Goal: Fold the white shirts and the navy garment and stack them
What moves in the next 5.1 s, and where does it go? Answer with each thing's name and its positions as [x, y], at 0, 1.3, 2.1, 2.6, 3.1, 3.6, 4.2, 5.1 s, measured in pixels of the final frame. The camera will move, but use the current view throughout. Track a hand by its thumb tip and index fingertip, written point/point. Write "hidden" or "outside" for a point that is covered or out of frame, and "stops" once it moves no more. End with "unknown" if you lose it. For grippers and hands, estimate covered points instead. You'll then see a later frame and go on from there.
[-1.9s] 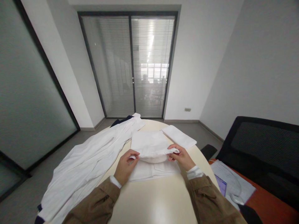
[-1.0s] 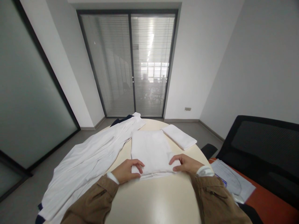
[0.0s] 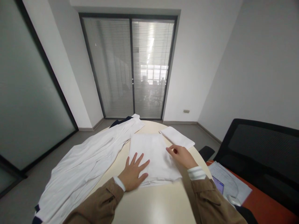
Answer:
folded white shirt: hidden [150, 171] [146, 175] [146, 175] [145, 173] [146, 165] [150, 164] [152, 164]
right hand: [166, 148]/[169, 153] [146, 148]/[148, 142] [151, 148]/[156, 142] [155, 150]/[160, 143] [156, 149]/[160, 140] [161, 155]/[158, 142] [166, 157]/[160, 151] [165, 150]/[162, 147]

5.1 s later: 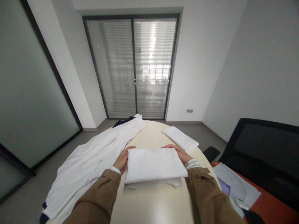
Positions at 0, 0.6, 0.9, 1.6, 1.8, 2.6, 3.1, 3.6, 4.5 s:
folded white shirt: [154, 166] [154, 167] [153, 167] [153, 168] [153, 168] [153, 168] [153, 168] [152, 167] [151, 155]
left hand: [135, 151]/[136, 148] [136, 152]/[134, 151] [134, 151]/[132, 152] [152, 168]/[152, 156] [151, 167]/[151, 156] [140, 159]/[136, 151] [138, 158]/[132, 151] [134, 151]/[131, 147] [135, 150]/[133, 146]

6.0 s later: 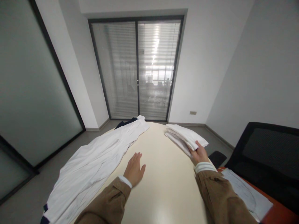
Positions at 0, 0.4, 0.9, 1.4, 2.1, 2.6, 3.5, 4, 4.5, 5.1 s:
white long-sleeved shirt: [94, 164] [94, 164] [94, 164] [94, 164] [94, 164] [95, 164] [100, 162] [111, 167] [112, 166] [119, 168]
left hand: [143, 165]/[142, 155] [143, 165]/[141, 155] [143, 165]/[142, 155] [143, 165]/[142, 155] [127, 155]/[126, 147] [119, 151]/[121, 147] [129, 151]/[128, 155] [147, 166]/[148, 168] [126, 149]/[127, 151] [151, 170]/[150, 167]

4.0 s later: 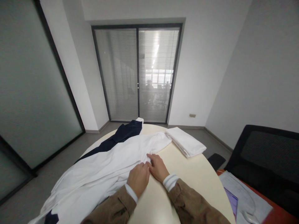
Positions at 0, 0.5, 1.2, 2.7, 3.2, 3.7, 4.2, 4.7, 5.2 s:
white long-sleeved shirt: [112, 168] [113, 167] [120, 169] [128, 177] [136, 177] [142, 174] [137, 174] [140, 168] [140, 169]
left hand: [146, 167]/[148, 169] [127, 150]/[128, 152] [151, 171]/[150, 168] [145, 172]/[139, 172] [136, 167]/[134, 160] [138, 156]/[134, 165] [128, 151]/[126, 159] [127, 149]/[127, 151] [129, 150]/[129, 149]
right hand: [147, 162]/[146, 155] [149, 161]/[148, 155] [159, 150]/[156, 151] unknown

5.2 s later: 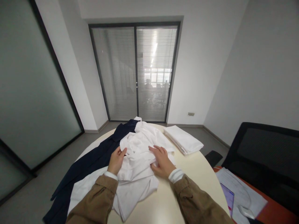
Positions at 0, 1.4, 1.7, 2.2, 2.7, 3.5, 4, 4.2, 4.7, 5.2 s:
white long-sleeved shirt: [137, 166] [147, 150] [147, 151] [148, 151] [145, 157] [143, 158] [147, 168] [146, 167] [144, 178] [147, 178]
left hand: [127, 148]/[127, 147] [108, 146]/[109, 144] [124, 149]/[120, 143] [132, 157]/[135, 156] [107, 144]/[107, 141] [108, 149]/[108, 143] [132, 172]/[131, 174] [130, 193]/[130, 190] outside [138, 181]/[145, 165]
right hand: [155, 163]/[149, 149] [184, 142]/[184, 141] [183, 143]/[183, 142] [183, 142]/[183, 141] [184, 142]/[183, 141] [186, 145]/[185, 144] [178, 173]/[177, 173] [178, 196]/[168, 176] [183, 184]/[176, 174] [175, 192]/[185, 193]

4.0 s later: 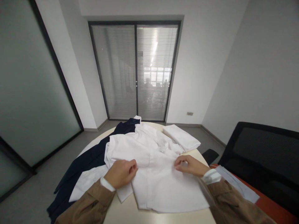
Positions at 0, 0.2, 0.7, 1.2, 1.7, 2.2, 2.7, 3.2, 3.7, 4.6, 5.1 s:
white long-sleeved shirt: [147, 163] [146, 163] [144, 172] [147, 173] [149, 173] [149, 169] [149, 169] [147, 169] [146, 168] [145, 167] [143, 165]
left hand: [133, 167]/[132, 169] [132, 186]/[132, 183] outside [139, 175]/[145, 161] [142, 177]/[144, 170] [146, 166]/[147, 156] [146, 166]/[148, 156] [139, 151]/[142, 144] unknown
right hand: [176, 169]/[176, 169] [176, 189]/[167, 171] [180, 178]/[175, 170] [173, 185]/[182, 186] [169, 141]/[171, 143] [207, 107]/[205, 104] [173, 129]/[177, 126] [150, 151]/[151, 142] [153, 151]/[154, 142] stops

